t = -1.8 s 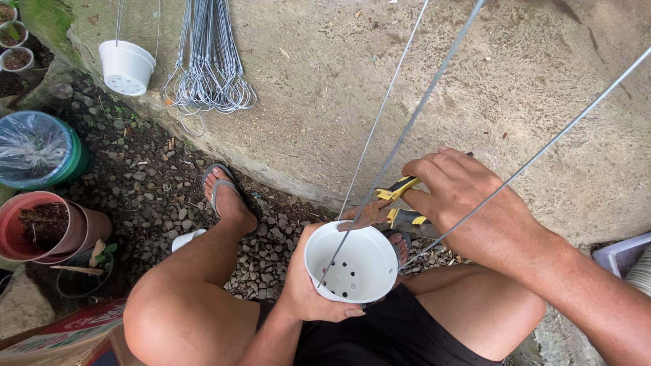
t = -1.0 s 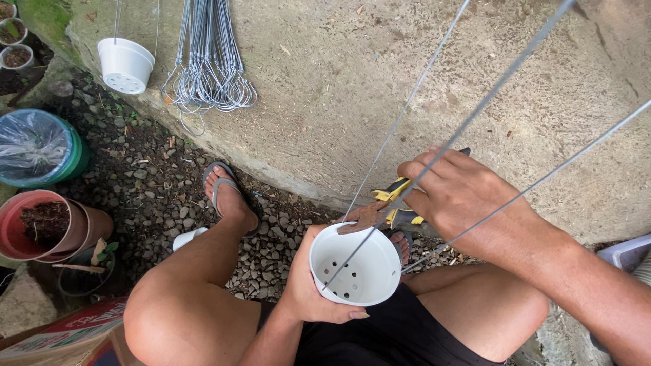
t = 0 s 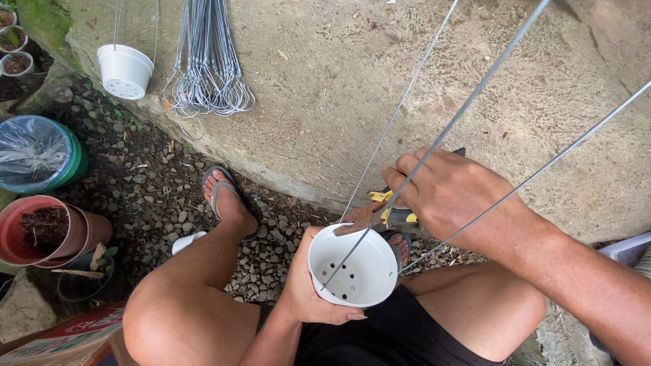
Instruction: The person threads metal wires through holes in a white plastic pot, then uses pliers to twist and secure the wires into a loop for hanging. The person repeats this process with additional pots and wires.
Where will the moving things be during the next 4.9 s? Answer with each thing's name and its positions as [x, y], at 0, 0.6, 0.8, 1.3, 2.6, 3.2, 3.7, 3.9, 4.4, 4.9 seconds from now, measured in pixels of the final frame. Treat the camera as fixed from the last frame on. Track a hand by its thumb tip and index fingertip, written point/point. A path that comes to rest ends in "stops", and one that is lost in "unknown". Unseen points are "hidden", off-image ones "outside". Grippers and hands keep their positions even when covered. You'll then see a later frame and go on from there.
white plastic pot with wire hanger: [353, 265] [355, 267] [355, 266] [355, 268] [337, 223] [336, 208] [361, 212] [374, 233] [377, 241] [373, 236]
yellow and black pliers: [380, 210] [382, 211] [382, 210] [384, 212] [415, 154] stops
left hand: [357, 314]/[341, 235] [359, 315]/[344, 237] [356, 315]/[341, 239] [358, 318]/[343, 241] [350, 268]/[313, 200] [362, 235]/[290, 195] [356, 259]/[320, 204] [365, 281]/[332, 214] [365, 280]/[355, 266] [357, 282]/[347, 247]
right hand: [412, 200]/[395, 172] [416, 202]/[410, 191] [415, 199]/[409, 189] [415, 201]/[410, 190] [399, 160]/[421, 157] [388, 166]/[392, 148] [353, 249]/[362, 186] [379, 273]/[364, 202] [385, 286]/[353, 217] [373, 283]/[362, 204]

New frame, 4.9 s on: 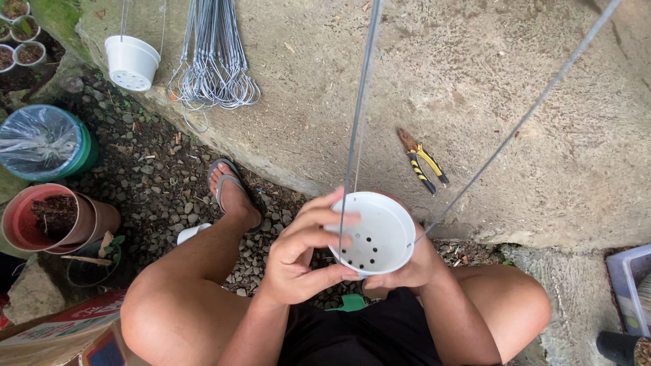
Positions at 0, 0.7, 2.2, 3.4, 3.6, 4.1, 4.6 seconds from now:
white plastic pot with wire hanger: [372, 234] [358, 211] [340, 225] [330, 227] stops
left hand: [354, 279]/[345, 245] [353, 252]/[323, 183] [352, 272]/[317, 187] [341, 274]/[312, 192] [347, 275]/[308, 192] stops
right hand: [371, 282]/[363, 201] [342, 250]/[381, 183] [347, 276]/[370, 184] [368, 255]/[371, 243] [371, 253]/[374, 242] stops

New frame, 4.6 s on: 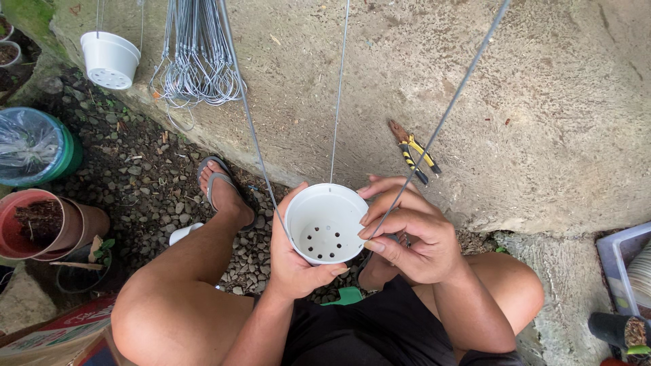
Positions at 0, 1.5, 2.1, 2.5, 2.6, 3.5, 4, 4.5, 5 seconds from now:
white plastic pot with wire hanger: [327, 224] [306, 245] [307, 250] [324, 236] [326, 232] [340, 236] stops
yellow and black pliers: [411, 147] [411, 147] [411, 147] [411, 147] [408, 147] [406, 146] [396, 174] [374, 198] [372, 199]
left hand: [342, 270]/[303, 188] [252, 246]/[331, 206] [258, 265]/[331, 213] [323, 260]/[316, 193] [333, 263]/[312, 192] [354, 281]/[322, 198] [361, 275]/[322, 199] stops
right hand: [365, 246]/[366, 235] [342, 206]/[336, 201] [341, 212]/[334, 204] [387, 146]/[400, 133] [393, 148]/[421, 129] [400, 148]/[400, 154] [421, 197]/[408, 175] [426, 209]/[407, 190] [424, 211]/[401, 192]

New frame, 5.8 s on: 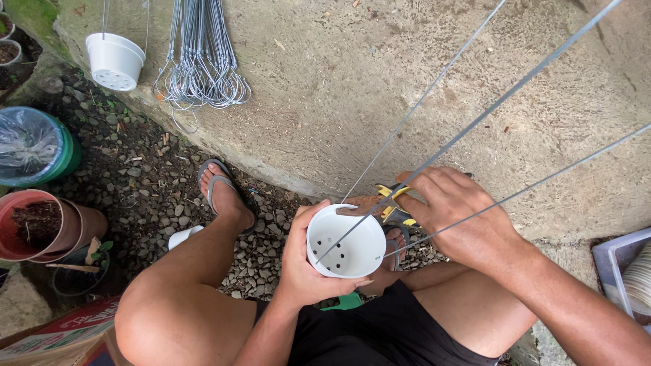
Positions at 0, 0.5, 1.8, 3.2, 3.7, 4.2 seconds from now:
white plastic pot with wire hanger: [346, 241] [346, 243] [347, 240] [294, 276] [305, 270] [311, 269]
yellow and black pliers: [384, 204] [386, 206] [387, 203] [415, 150] [422, 153] [422, 153]
left hand: [364, 280]/[329, 205] [362, 285]/[329, 206] [365, 283]/[331, 205] [243, 290]/[342, 235] [259, 292]/[345, 237] [260, 287]/[344, 232]
right hand: [418, 217]/[401, 198] [421, 213]/[417, 204] [425, 217]/[407, 195] [398, 155]/[424, 152] [374, 209]/[366, 210] [349, 245]/[350, 241]

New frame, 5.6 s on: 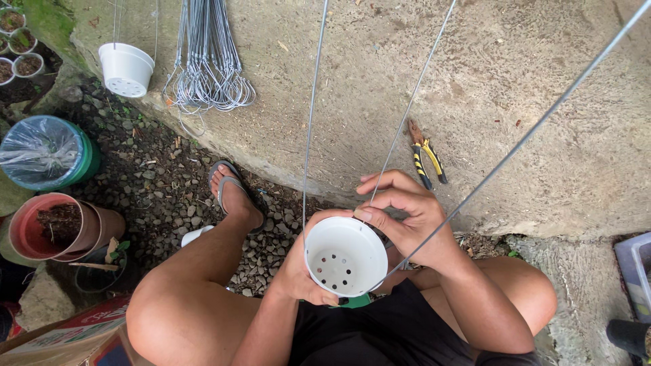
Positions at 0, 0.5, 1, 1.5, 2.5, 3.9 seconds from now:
white plastic pot with wire hanger: [345, 257] [349, 252] [354, 245] [356, 231] [351, 220] [339, 330]
left hand: [334, 302]/[346, 214] [341, 295]/[345, 211] [358, 292]/[341, 205] [371, 272]/[337, 196] [364, 256]/[339, 187] [391, 140]/[407, 132]
right hand: [361, 217]/[363, 212] [360, 212]/[362, 208] [403, 152]/[412, 142] [403, 150]/[418, 137] [396, 165]/[386, 135] [358, 219]/[334, 186]

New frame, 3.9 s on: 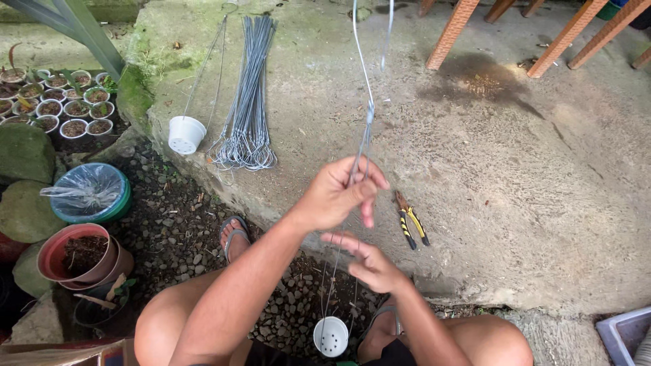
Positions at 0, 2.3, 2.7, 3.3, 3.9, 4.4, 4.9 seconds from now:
white plastic pot with wire hanger: [331, 337] [353, 246] [312, 175] [150, 132] [151, 127] [145, 131] [145, 135]
left hand: [377, 182]/[389, 181] [368, 268]/[346, 214] [326, 195]/[299, 155] [164, 117]/[132, 121] [150, 100]/[137, 118] [151, 105]/[111, 118] [148, 118]/[104, 112]

